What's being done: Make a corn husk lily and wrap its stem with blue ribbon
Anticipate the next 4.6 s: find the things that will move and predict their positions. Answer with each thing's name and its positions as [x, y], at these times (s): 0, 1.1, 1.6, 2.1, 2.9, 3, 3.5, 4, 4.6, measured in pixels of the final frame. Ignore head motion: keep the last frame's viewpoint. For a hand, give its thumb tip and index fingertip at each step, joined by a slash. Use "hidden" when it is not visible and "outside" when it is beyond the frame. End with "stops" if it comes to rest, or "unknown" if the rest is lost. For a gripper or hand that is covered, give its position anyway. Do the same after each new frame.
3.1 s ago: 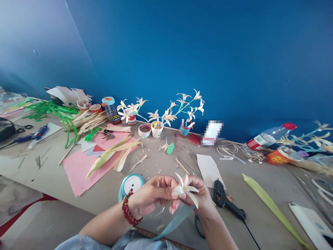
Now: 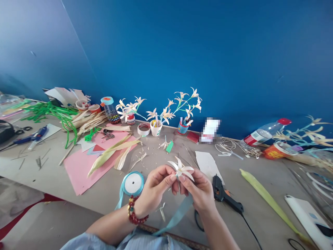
right hand: [181, 175]/[179, 180] [183, 174]/[185, 181] [181, 174]/[180, 176] [182, 172]/[182, 175] [183, 173]/[185, 178] [182, 174]/[185, 178] [182, 170]/[183, 174] [181, 172]/[180, 175] [182, 175]/[186, 181]

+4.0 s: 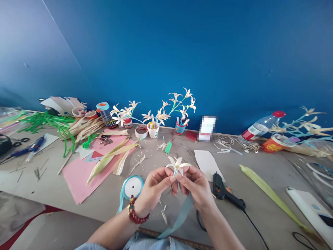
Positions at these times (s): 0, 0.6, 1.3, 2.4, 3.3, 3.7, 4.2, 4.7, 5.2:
left hand: [175, 176]/[174, 182] [176, 180]/[176, 185] [173, 178]/[172, 185] [173, 179]/[173, 185] [173, 180]/[174, 186] [172, 182]/[172, 187] [174, 181]/[172, 184] [173, 180]/[172, 187] [176, 183]/[176, 186]
right hand: [177, 173]/[178, 176] [179, 176]/[183, 182] [177, 176]/[177, 176] [178, 177]/[178, 178] [176, 177]/[177, 182] [175, 179]/[174, 182] [176, 175]/[178, 183] [176, 178]/[176, 183] [177, 177]/[180, 182]

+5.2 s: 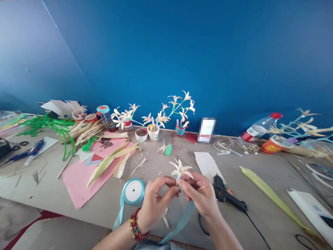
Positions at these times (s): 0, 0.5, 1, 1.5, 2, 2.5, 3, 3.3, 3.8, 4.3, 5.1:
corn husk lily: [180, 171] [178, 170] [181, 171] [177, 171] [180, 172] [178, 173] [179, 173] [176, 172] [179, 174] [174, 177] [176, 180]
light blue ribbon: [184, 219] [184, 221] [183, 218] [185, 220] [184, 219] [184, 222] [183, 221] [185, 222] [183, 220] [184, 224] [186, 229]
left hand: [178, 186]/[177, 189] [174, 184]/[175, 190] [175, 185]/[176, 189] [176, 185]/[175, 190] [176, 185]/[176, 192] [175, 189]/[175, 197] [175, 185]/[176, 192] [174, 187]/[174, 192] [175, 184]/[176, 186] [172, 182]/[171, 183] [175, 188]/[174, 186]
right hand: [179, 179]/[181, 185] [177, 182]/[176, 185] [178, 179]/[180, 184] [177, 182]/[177, 184] [178, 181]/[179, 185] [177, 183]/[179, 188] [177, 181]/[179, 188] [177, 183]/[177, 185] [178, 181]/[181, 189] [178, 186]/[178, 194] [177, 191]/[181, 195]

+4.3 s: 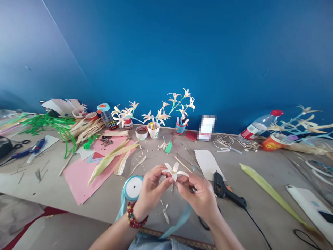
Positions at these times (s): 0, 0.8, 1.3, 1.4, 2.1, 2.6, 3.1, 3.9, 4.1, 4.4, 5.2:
corn husk lily: [174, 173] [176, 175] [171, 178] [172, 179] [172, 180] [170, 183] [167, 185] [170, 187] [169, 189] [168, 191] [166, 191]
light blue ribbon: [183, 218] [186, 222] [189, 224] [189, 224] [184, 228] [185, 234] [181, 231] [180, 235] [180, 237] [182, 244] [183, 244]
left hand: [172, 178]/[171, 179] [175, 184]/[174, 182] [174, 186]/[169, 185] [175, 188]/[171, 187] [174, 190]/[170, 189] [173, 194]/[171, 191] [171, 195]/[169, 193] [171, 200]/[169, 193] [171, 200]/[168, 197] [171, 204]/[168, 204] [172, 204]/[170, 204]
right hand: [178, 182]/[178, 189] [177, 187]/[181, 191] [174, 189]/[176, 193] [175, 191]/[177, 196] [177, 194]/[179, 200] [174, 197]/[177, 202] [174, 199]/[175, 205] [173, 202]/[178, 208] [174, 203]/[178, 212] [173, 208]/[177, 214] [172, 207]/[176, 215]

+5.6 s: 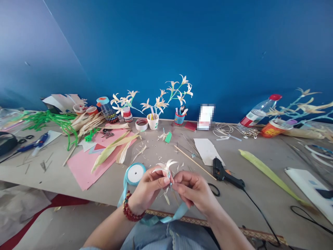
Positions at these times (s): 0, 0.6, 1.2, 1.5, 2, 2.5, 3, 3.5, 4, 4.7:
light blue ribbon: [181, 211] [183, 211] [182, 210] [184, 214] [186, 222] [184, 218] [186, 212] [188, 206] [184, 208] [182, 216]
left hand: [171, 179]/[169, 182] [170, 177]/[168, 181] [174, 182]/[171, 182] [176, 183]/[172, 186] [174, 190]/[173, 193] [174, 186]/[170, 188] [171, 178]/[168, 183] [171, 176]/[169, 179] [174, 176]/[170, 179] [172, 172]/[169, 176]
right hand: [172, 183]/[176, 189] [172, 183]/[175, 189] [176, 184]/[179, 192] [176, 187]/[181, 195] [174, 195]/[177, 199] [175, 191]/[179, 199] [175, 186]/[177, 192] [178, 181]/[181, 184] [177, 182]/[178, 184] [181, 193]/[179, 196]

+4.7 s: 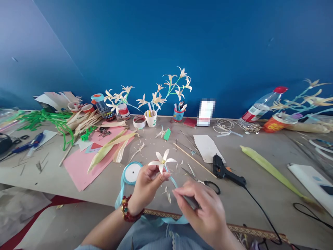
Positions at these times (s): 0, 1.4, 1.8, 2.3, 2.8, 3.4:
corn husk lily: [163, 163] [151, 170] [154, 167] [155, 166] [160, 159] [160, 158]
light blue ribbon: [180, 219] [160, 193] [161, 191] [162, 191] [163, 187] [163, 187]
black hot glue gun: [224, 171] [224, 171] [223, 168] [246, 156] [226, 181] [205, 184]
left hand: [169, 172]/[167, 176] [159, 175]/[161, 179] [161, 174]/[163, 178] [164, 173]/[164, 176] [169, 168]/[167, 172] [169, 168]/[168, 172]
right hand: [178, 194]/[176, 198] [234, 178]/[227, 169] [231, 174]/[225, 166] [242, 160]/[230, 162] [225, 185]/[209, 191] [201, 190]/[201, 202]

